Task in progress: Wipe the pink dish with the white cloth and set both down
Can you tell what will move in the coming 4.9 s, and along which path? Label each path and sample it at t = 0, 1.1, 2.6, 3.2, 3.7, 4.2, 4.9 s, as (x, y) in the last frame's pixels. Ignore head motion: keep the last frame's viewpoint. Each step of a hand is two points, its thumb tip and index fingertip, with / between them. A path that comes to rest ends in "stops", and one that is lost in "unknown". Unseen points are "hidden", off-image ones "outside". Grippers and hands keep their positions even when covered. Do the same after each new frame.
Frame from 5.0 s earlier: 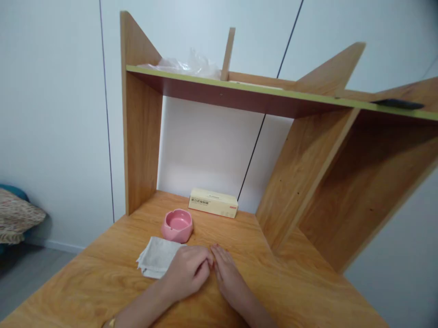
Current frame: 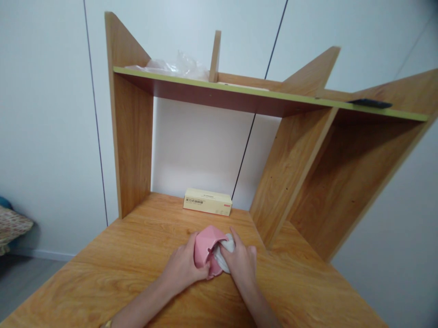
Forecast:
pink faceted dish: hidden (211, 244) (209, 241) (211, 254) (211, 254) (217, 239) (211, 249)
white cloth: (223, 252) (222, 262) (220, 260) (229, 251) (227, 252) (226, 260) (224, 258)
right hand: (223, 243)/(229, 228) (222, 242)/(236, 226) (223, 241)/(234, 228) (224, 245)/(236, 222) (224, 246)/(234, 225) (231, 241)/(242, 224) (226, 246)/(239, 222)

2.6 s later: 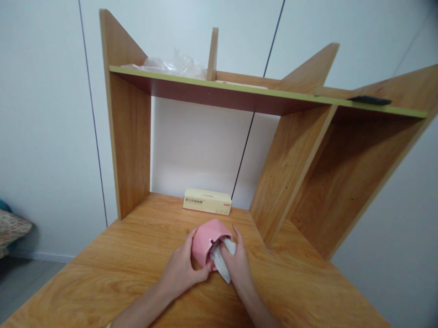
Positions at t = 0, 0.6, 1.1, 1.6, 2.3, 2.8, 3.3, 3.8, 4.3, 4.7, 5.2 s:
pink faceted dish: (209, 241) (211, 254) (211, 254) (217, 239) (211, 250) (213, 256) (214, 241) (212, 247) (212, 254) (212, 250) (212, 243)
white cloth: (220, 261) (229, 251) (228, 252) (226, 260) (224, 258) (229, 250) (227, 260) (225, 262) (230, 253) (228, 260) (224, 266)
left hand: (209, 264)/(200, 229) (207, 270)/(205, 232) (207, 272)/(207, 233) (216, 275)/(202, 231) (212, 271)/(203, 246) (209, 275)/(205, 248) (214, 270)/(199, 226) (212, 271)/(205, 235) (211, 273)/(206, 237) (215, 272)/(203, 231) (212, 271)/(203, 238)
right hand: (223, 241)/(234, 228) (224, 245)/(236, 222) (224, 246)/(234, 224) (231, 241)/(242, 224) (226, 246)/(238, 222) (225, 249)/(232, 223) (229, 241)/(238, 222) (225, 245)/(238, 224) (227, 248)/(234, 222) stops

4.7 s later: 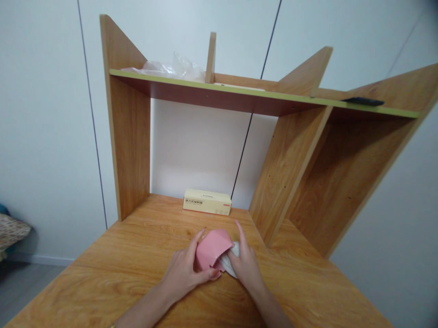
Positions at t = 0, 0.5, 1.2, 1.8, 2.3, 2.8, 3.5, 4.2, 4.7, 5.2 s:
pink faceted dish: (213, 250) (212, 242) (212, 254) (210, 244) (209, 244) (211, 254) (215, 239) (211, 252) stops
left hand: (215, 271)/(204, 231) (213, 270)/(203, 238) (211, 277)/(206, 244) (210, 264)/(200, 229) (211, 268)/(201, 235) (210, 275)/(204, 239) (216, 269)/(197, 225) (209, 274)/(202, 233) (211, 278)/(205, 233) (213, 275)/(204, 231)

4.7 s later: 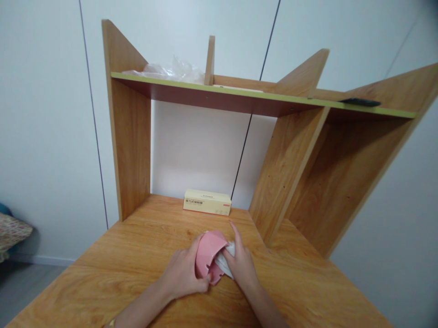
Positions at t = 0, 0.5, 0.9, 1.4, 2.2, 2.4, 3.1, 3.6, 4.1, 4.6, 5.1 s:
left hand: (211, 277)/(205, 233) (212, 274)/(203, 231) (210, 273)/(203, 230) (209, 272)/(203, 231) (208, 269)/(203, 229) stops

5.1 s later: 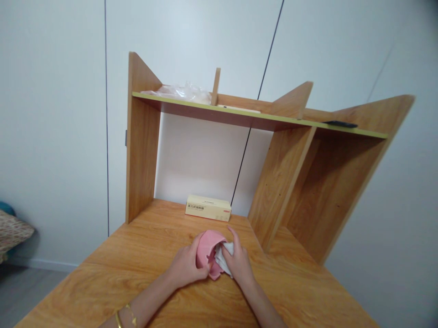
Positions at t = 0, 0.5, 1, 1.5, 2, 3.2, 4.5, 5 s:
pink faceted dish: (210, 251) (209, 249) (214, 256) (211, 245) (199, 235) (215, 241) (241, 239) (245, 243)
white cloth: (222, 259) (221, 261) (229, 245) (223, 260) (225, 251) (206, 300) (200, 261) (203, 269)
left hand: (210, 268)/(205, 234) (208, 268)/(203, 233) (210, 273)/(208, 237) (214, 265)/(205, 234) (192, 234)/(193, 241) (212, 253)/(205, 231) outside/(223, 300) (204, 272)/(212, 261)
right hand: (224, 247)/(227, 229) (221, 247)/(230, 231) (225, 246)/(232, 224) (225, 242)/(232, 227) (231, 237)/(240, 229) (229, 241)/(226, 229) (240, 240)/(236, 232) (218, 263)/(207, 258)

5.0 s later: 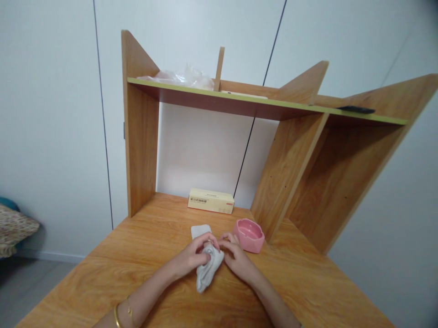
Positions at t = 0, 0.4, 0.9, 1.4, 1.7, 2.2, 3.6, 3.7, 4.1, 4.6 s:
white cloth: (208, 261) (209, 243) (208, 247) (208, 252) (216, 257) (249, 269) stops
left hand: (210, 264)/(217, 253) (192, 223)/(195, 219) (195, 237)/(194, 225) (195, 234)/(192, 225) (201, 241)/(198, 230) (207, 249)/(207, 245) (206, 249)/(209, 249) stops
right hand: (223, 255)/(212, 250) (218, 244)/(225, 257) (216, 253)/(220, 259) (214, 249)/(225, 263) (224, 254)/(231, 260) (258, 266)/(261, 258) (258, 237)/(257, 233) (258, 237)/(257, 232) (258, 238)/(258, 234) (258, 233)/(258, 232)

